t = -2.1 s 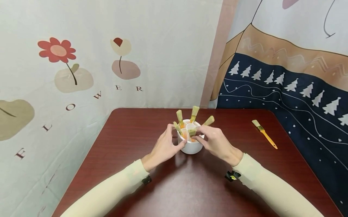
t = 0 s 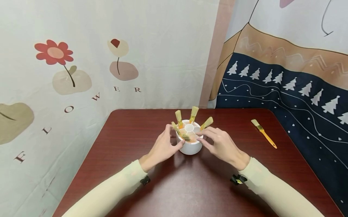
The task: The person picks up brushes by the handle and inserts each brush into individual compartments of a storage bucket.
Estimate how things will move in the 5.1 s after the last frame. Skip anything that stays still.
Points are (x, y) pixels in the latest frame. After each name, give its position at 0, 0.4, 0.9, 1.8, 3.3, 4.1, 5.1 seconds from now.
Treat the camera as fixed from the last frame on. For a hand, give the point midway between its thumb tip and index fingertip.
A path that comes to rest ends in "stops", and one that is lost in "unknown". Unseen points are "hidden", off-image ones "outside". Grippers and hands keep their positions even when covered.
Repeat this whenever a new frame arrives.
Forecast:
small paintbrush with orange handle: (263, 133) (263, 133) (263, 133) hidden (261, 131) (252, 131) (234, 130)
right hand: (193, 139) (206, 131) (223, 121) (249, 123) (256, 128) (245, 125) (228, 126)

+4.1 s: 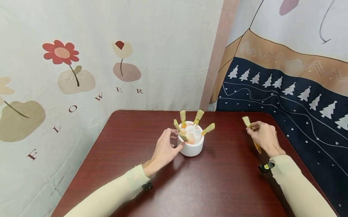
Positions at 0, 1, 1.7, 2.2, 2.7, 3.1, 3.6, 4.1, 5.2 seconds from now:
small paintbrush with orange handle: (252, 133) (235, 132) (224, 132) (213, 133) (207, 132) (203, 137) (201, 140) stops
right hand: (245, 128) (229, 128) (219, 132) (209, 135) (202, 135) (199, 139) (196, 141) (196, 142) (199, 144)

